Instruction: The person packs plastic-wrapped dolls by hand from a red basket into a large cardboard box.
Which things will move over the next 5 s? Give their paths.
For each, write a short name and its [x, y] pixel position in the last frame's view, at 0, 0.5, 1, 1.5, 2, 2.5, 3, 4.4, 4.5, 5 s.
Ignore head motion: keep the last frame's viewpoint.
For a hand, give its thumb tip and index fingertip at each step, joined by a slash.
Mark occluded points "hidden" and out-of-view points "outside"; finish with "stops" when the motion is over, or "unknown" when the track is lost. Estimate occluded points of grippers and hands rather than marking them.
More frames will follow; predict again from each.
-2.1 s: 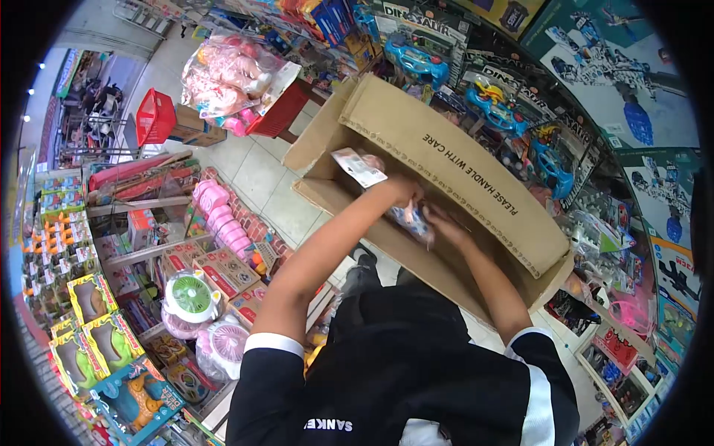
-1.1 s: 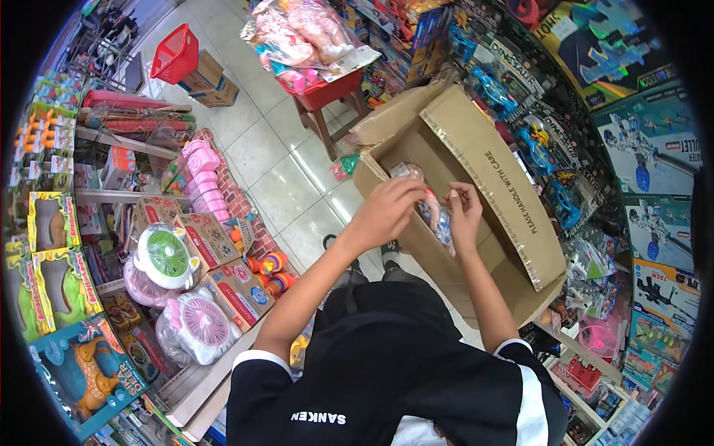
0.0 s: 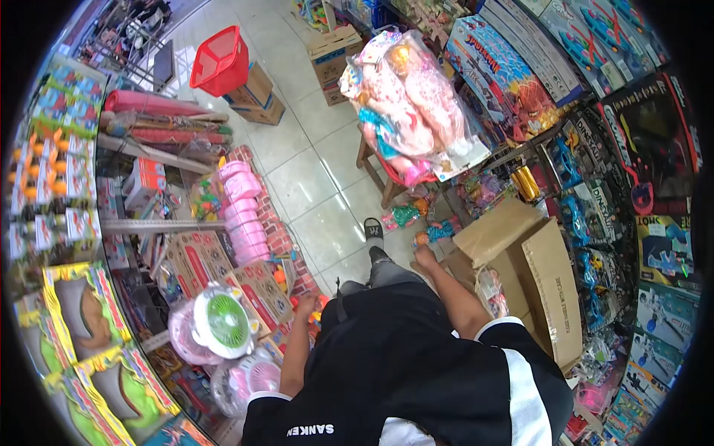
bagged orange-haired doll in pale pink dress: [430, 98] [430, 98] [424, 91] [493, 152] [457, 211] [403, 241] [365, 292] [468, 383] [482, 386] [543, 381]
bagged doll in white and red floral dress: [390, 106] [390, 106] [390, 106] [402, 113] [417, 127] [464, 147] [441, 211] [530, 305] [527, 306] [502, 313]
left hand: [316, 294]/[319, 296] [332, 148]/[329, 140] [370, 54]/[372, 35] [407, 94]/[426, 82] [425, 92]/[427, 93] [471, 106]/[461, 117] [460, 184]/[442, 176] [562, 302]/[549, 294] [560, 301]/[548, 294] [526, 311]/[522, 307]
right hand: [412, 250]/[415, 248] [473, 178]/[472, 178] [423, 94]/[437, 74] [504, 162]/[501, 164] [462, 234]/[460, 231] [380, 254]/[386, 249] [334, 307]/[340, 303] [466, 412]/[461, 409] [484, 416]/[478, 414] [560, 398]/[563, 395]

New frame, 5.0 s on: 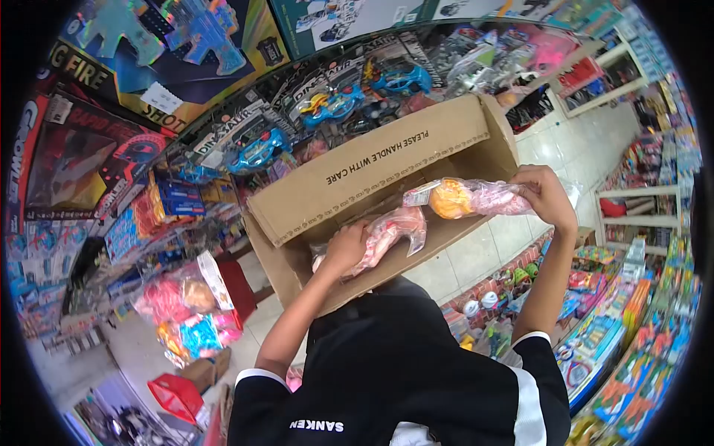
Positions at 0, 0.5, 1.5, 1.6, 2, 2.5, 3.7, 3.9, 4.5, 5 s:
large cardboard box: [382, 201] [382, 201] [392, 192] [394, 193] [384, 199] [388, 223] [387, 204] stops
bagged orange-haired doll in pale pink dress: [485, 198] [448, 181] [432, 203] stops
bagged doll in white and red floral dress: [377, 240] [347, 224] [334, 208] stops
left hand: [367, 230]/[366, 226] [333, 219]/[334, 207] [329, 233]/[308, 214] [314, 229]/[289, 212] [256, 203]/[251, 202] [250, 224]/[255, 233] [300, 372]/[303, 366] [285, 373]/[290, 371] [216, 370]/[216, 366] [159, 352]/[157, 347]
right hand: [517, 192]/[514, 185] [450, 173]/[443, 171] [456, 179]/[464, 141] [460, 164]/[471, 128] [472, 98]/[484, 90] [494, 125]/[506, 118] [404, 346]/[408, 349] [397, 329]/[402, 332] [338, 308]/[338, 306] [189, 362]/[175, 347]

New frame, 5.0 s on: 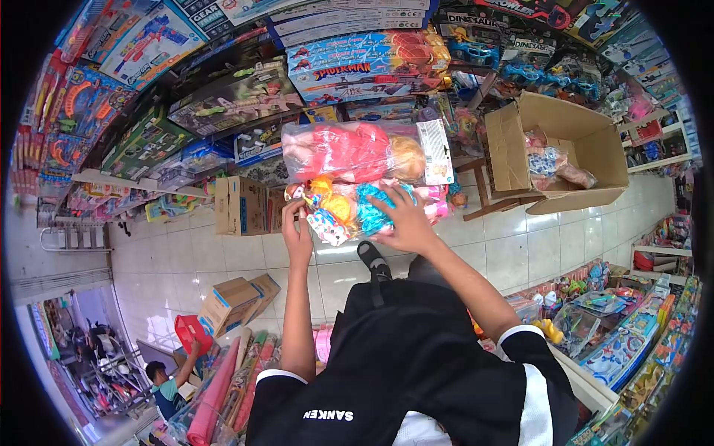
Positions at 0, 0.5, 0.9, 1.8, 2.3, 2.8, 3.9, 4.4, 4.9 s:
bagged doll in shiny teal dress: [374, 209] [387, 188] [476, 192] [556, 251] [580, 284] [604, 250] [622, 143] [578, 179] [563, 183]
bagged blonde doll in coral red dress: [359, 154] [359, 154] [365, 153] [464, 162] [528, 206] [575, 170] [552, 154] [541, 151] [546, 151]
left hand: [302, 212]/[302, 205] [298, 203]/[297, 192] [349, 160]/[351, 141] [463, 166]/[451, 168] [545, 189]/[535, 204] [588, 134]/[581, 149] [562, 158]/[553, 135] [546, 161]/[535, 137] [547, 156]/[538, 136]
right hand: [382, 226]/[381, 194] [412, 198]/[405, 179] [503, 196]/[491, 203] [585, 268]/[575, 261] [604, 298]/[598, 290] [627, 260]/[621, 254] [635, 144]/[636, 141] [589, 184]/[583, 168] [574, 190]/[563, 175]

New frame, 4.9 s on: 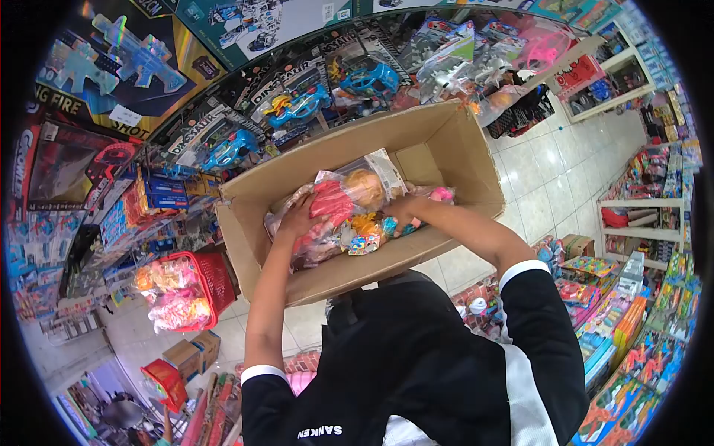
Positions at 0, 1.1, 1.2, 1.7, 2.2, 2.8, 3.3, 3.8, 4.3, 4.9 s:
bagged blonde doll in coral red dress: [338, 201] [316, 221] stops
bagged floral-dress doll with white boots: [178, 311] [178, 311] [178, 311] [178, 311] [178, 311] [174, 314] [181, 297] [224, 341] [243, 345] [320, 361]
bagged doll in hot pink dress: hidden hidden hidden hidden hidden hidden [152, 320] [172, 308] [157, 323] [176, 313]
left hand: [324, 218]/[313, 192] [274, 312]/[276, 316] [276, 309]/[277, 312] [261, 347]/[262, 346] [220, 358]/[223, 358] [155, 328]/[157, 323] [145, 329]/[145, 324] [167, 313]/[161, 301] [146, 332]/[139, 320] [168, 340]/[167, 329]
right hand: [400, 236]/[387, 215] [381, 350]/[386, 349] [379, 353]/[382, 354] [361, 377]/[363, 379] [328, 358]/[331, 358] [165, 326]/[158, 318] [169, 311]/[168, 304] [211, 361]/[213, 350] [233, 361]/[234, 352] [322, 380]/[323, 371]

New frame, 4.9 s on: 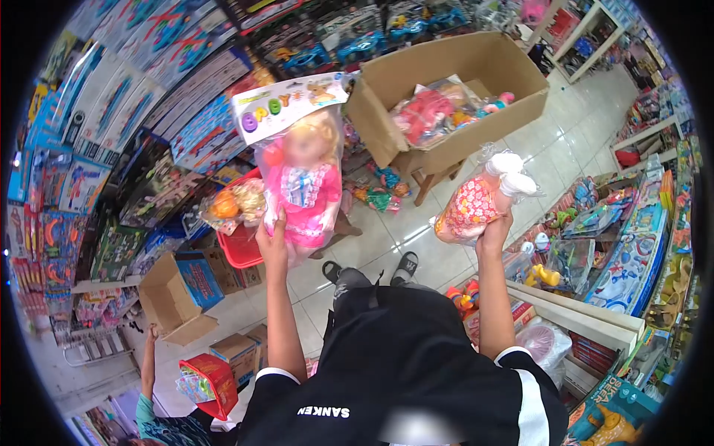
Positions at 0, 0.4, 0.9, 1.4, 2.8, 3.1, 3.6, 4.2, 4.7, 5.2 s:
bagged floral-dress doll with white boots: [477, 203] [512, 187] [564, 141] [555, 61] [477, 76] stops
bagged doll in hot pink dress: [301, 178] [351, 137] [423, 39] [446, 69] [423, 85] stops
left hand: [283, 215]/[279, 206] [324, 168]/[317, 161] [380, 58]/[371, 41] [423, 78]/[419, 63] [369, 129]/[363, 131] [414, 253]/[414, 255] [395, 296]/[399, 295] [320, 284]/[323, 283] [209, 230]/[196, 229] [219, 214]/[211, 201]
right hand: [495, 202]/[493, 192] [529, 184]/[528, 176] [578, 138]/[579, 134] [564, 55]/[563, 50] [548, 59]/[545, 60] [527, 142]/[526, 146] [457, 180]/[458, 180] [448, 210]/[448, 213] [322, 150]/[321, 150] [265, 208]/[265, 187]

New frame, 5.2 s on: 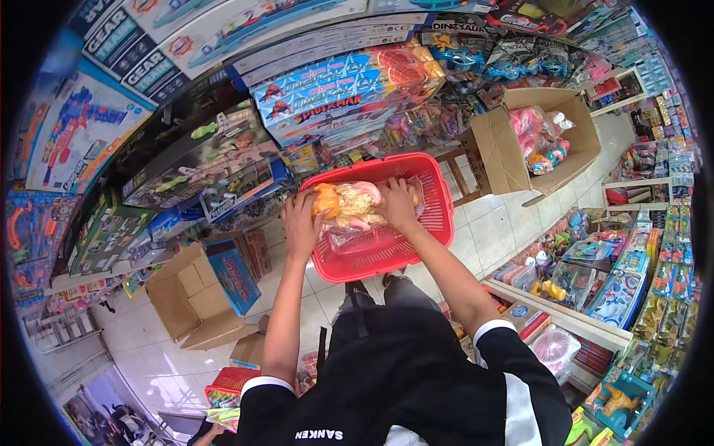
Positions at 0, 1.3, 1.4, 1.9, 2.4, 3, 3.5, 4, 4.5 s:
large cardboard box: [538, 142] [538, 142] [538, 142] [538, 142] [538, 142] [552, 138] [556, 146] [543, 140] [560, 136]
bagged orange-haired doll in gold dress: [357, 204] [553, 256] [556, 262] [572, 225] [572, 159] [564, 164] [564, 164] hidden hidden
bagged orange-haired doll in pink floral dress: hidden [456, 229] [470, 221] [563, 160] [568, 134] [597, 145] stops
left hand: [324, 214]/[316, 193] [396, 220]/[396, 219] [407, 219]/[407, 220] [536, 143]/[529, 139] [545, 130]/[542, 126] [555, 184]/[559, 179] [536, 175]/[538, 163] [508, 155]/[498, 151] [549, 158]/[549, 149]
right hand: [376, 211]/[381, 186] [560, 278]/[558, 271] [564, 280]/[559, 274] [582, 245]/[578, 238] [567, 158]/[571, 163] [565, 189]/[574, 191] [586, 206]/[590, 211] [555, 179]/[563, 168] [568, 184]/[564, 183]

